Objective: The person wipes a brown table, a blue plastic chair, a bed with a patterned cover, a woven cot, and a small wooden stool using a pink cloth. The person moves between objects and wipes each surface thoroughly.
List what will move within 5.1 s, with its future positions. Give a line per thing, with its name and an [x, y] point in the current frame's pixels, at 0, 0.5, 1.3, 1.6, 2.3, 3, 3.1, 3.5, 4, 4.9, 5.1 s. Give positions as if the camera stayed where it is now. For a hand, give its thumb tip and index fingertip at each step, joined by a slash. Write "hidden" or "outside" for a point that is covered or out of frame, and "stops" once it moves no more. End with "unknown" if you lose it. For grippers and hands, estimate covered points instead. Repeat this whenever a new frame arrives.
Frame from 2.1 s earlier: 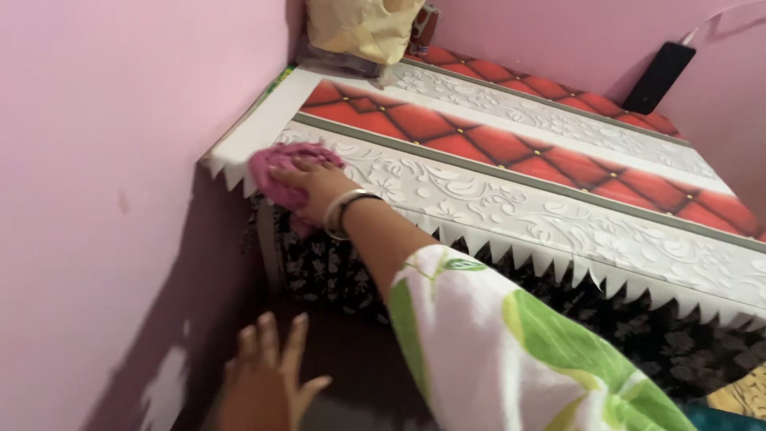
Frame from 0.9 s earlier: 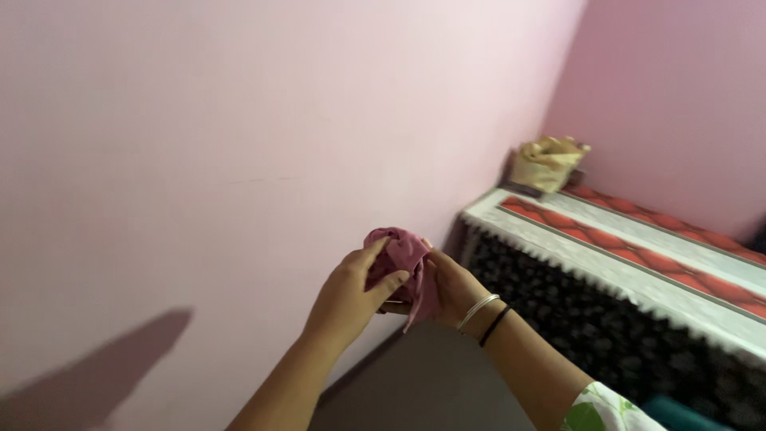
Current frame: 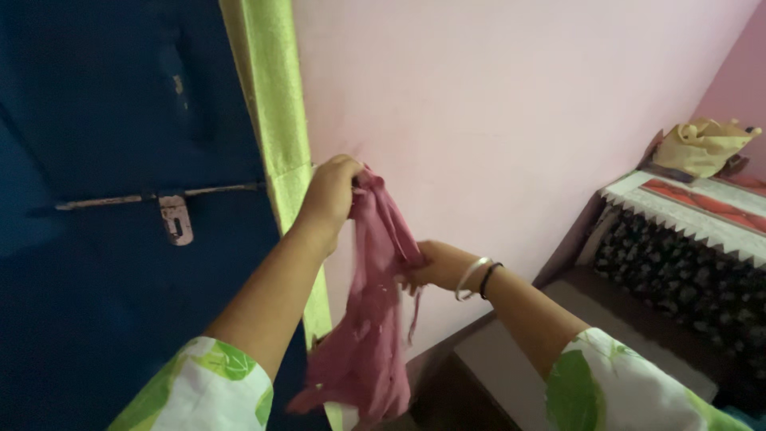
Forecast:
pink cloth: [373, 305] [392, 286] [405, 302] [443, 299] [403, 321] [418, 300] [421, 283] [447, 290] [440, 328] [461, 263] [452, 248]
left hand: [355, 168]/[365, 179] [382, 231]/[364, 204] [427, 260]/[418, 250] [419, 325]/[416, 316] [433, 229]/[454, 253] [390, 228]/[390, 222] [374, 234]/[376, 231] [351, 227]/[361, 239] [366, 307]/[358, 310] [341, 204]/[345, 203] [335, 179]/[341, 180]
right hand: [403, 279]/[402, 276] [452, 200]/[435, 187] [419, 228]/[416, 222] [462, 209]/[458, 204] [473, 281]/[480, 282] [511, 253]/[494, 252] [521, 235]/[518, 237] [531, 234]/[527, 226] [544, 228]/[528, 217] [586, 236]/[584, 223] [599, 235]/[599, 231]

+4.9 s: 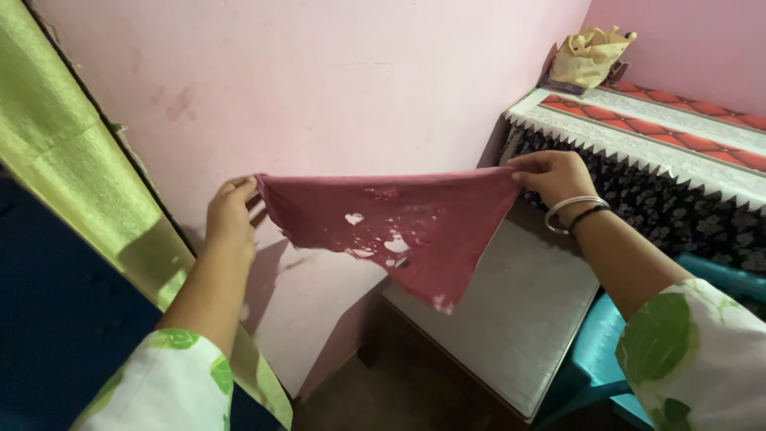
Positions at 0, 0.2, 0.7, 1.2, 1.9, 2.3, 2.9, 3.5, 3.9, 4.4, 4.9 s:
pink cloth: [395, 227] [382, 215] [442, 260] [530, 238] [526, 212] [510, 218] [485, 268] [474, 273] [523, 289] [559, 284] [446, 279]
left hand: [250, 183]/[255, 180] [231, 157]/[239, 157] [373, 165]/[376, 157] [541, 170]/[542, 155] [483, 168]/[483, 165] [485, 177]/[491, 176] [450, 281]/[451, 278] [451, 248]/[449, 238] [452, 265]/[452, 250] [448, 264]/[447, 251] [425, 248]/[422, 238]
right hand: [516, 179]/[513, 165] [528, 177]/[528, 172] [540, 162]/[543, 165] [561, 187]/[557, 135] [572, 175]/[566, 170] [566, 194]/[558, 192] [513, 305]/[508, 304] [490, 270]/[497, 255] [508, 287]/[515, 275] [542, 263]/[568, 268] [416, 279]/[424, 258]

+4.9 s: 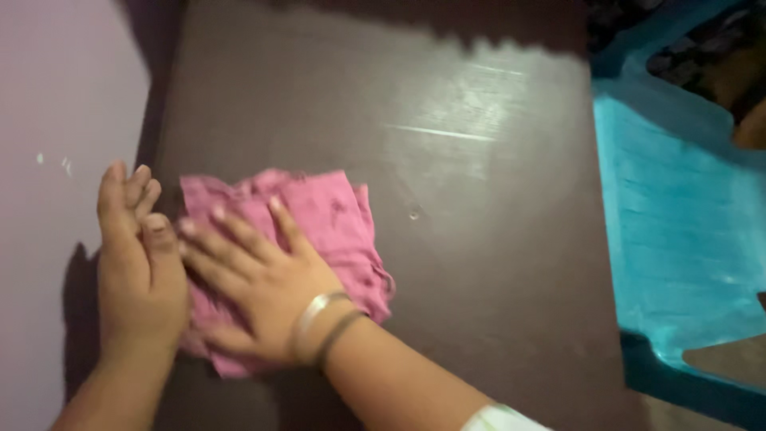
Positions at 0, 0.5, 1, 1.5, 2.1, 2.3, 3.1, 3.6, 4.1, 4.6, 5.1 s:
pink cloth: [293, 257] [574, 277] [288, 422] outside outside outside outside outside outside outside outside
left hand: [155, 215]/[118, 163] [167, 405]/[140, 363] outside/[163, 421] outside outside outside outside outside outside outside outside
right hand: [200, 329]/[182, 239] [543, 265]/[595, 228] outside/[216, 396] outside outside outside outside outside outside outside outside

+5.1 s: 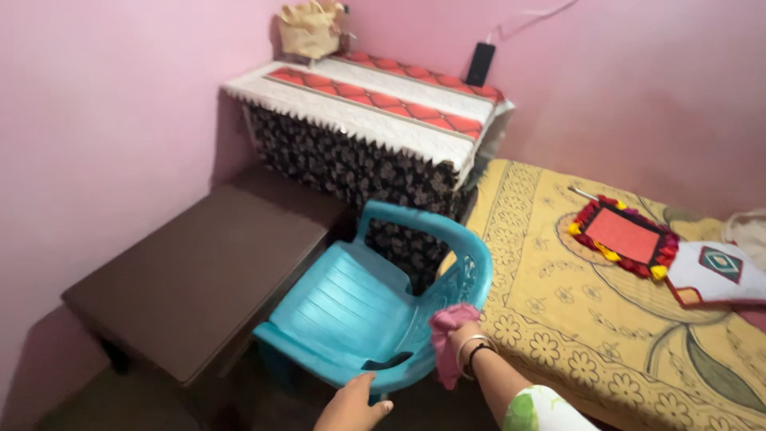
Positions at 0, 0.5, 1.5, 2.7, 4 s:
pink cloth: [450, 338] [382, 306] hidden hidden hidden
left hand: [387, 401]/[368, 365] [356, 388]/[333, 356] unknown
right hand: [445, 327]/[443, 325] [415, 279]/[401, 273] unknown

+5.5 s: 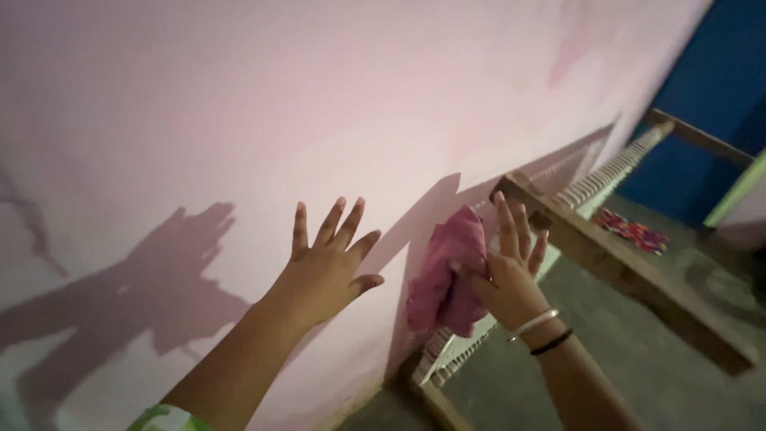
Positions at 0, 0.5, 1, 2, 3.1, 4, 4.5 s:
pink cloth: [448, 275] [418, 381] outside outside [351, 195] [407, 160] [378, 182]
left hand: [381, 278]/[378, 228] [385, 372]/[402, 303] outside [333, 413]/[354, 405] [328, 202]/[331, 197] [344, 194]/[344, 177] [347, 191]/[344, 175]
right hand: [460, 266]/[462, 240] [426, 368]/[437, 320] outside outside/[370, 406] [361, 192]/[358, 181] [382, 164]/[396, 161] [374, 193]/[374, 183]

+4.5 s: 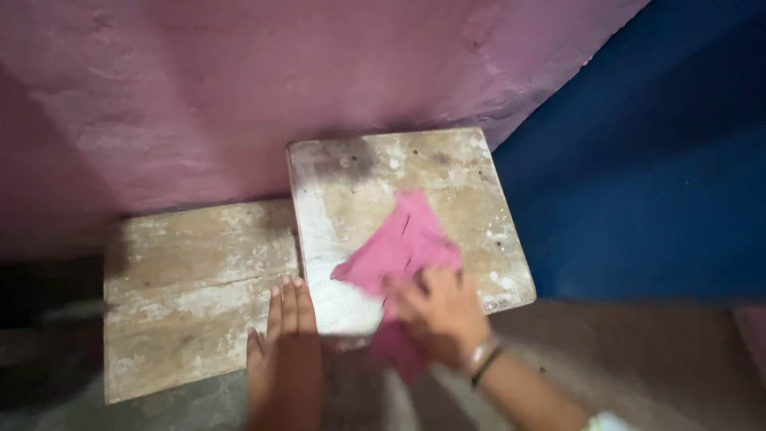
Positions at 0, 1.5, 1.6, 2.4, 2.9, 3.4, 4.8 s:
pink cloth: [399, 266] [248, 207] [296, 208] [318, 232] [429, 314] [437, 267] [431, 306]
taller wooden stool: [407, 227] [407, 227] [407, 227] [407, 227] [390, 184] [385, 182] [383, 228]
left hand: [325, 336]/[300, 277] [237, 315]/[176, 268] [223, 315]/[144, 280] [261, 248]/[208, 212] [340, 250]/[309, 236] [335, 273]/[305, 244] [317, 301]/[279, 230]
right hand: [401, 312]/[390, 273] [222, 271]/[217, 215] [267, 270]/[301, 202] [339, 247]/[341, 220] [497, 294]/[454, 282] [449, 236]/[443, 242] [436, 270]/[452, 279]

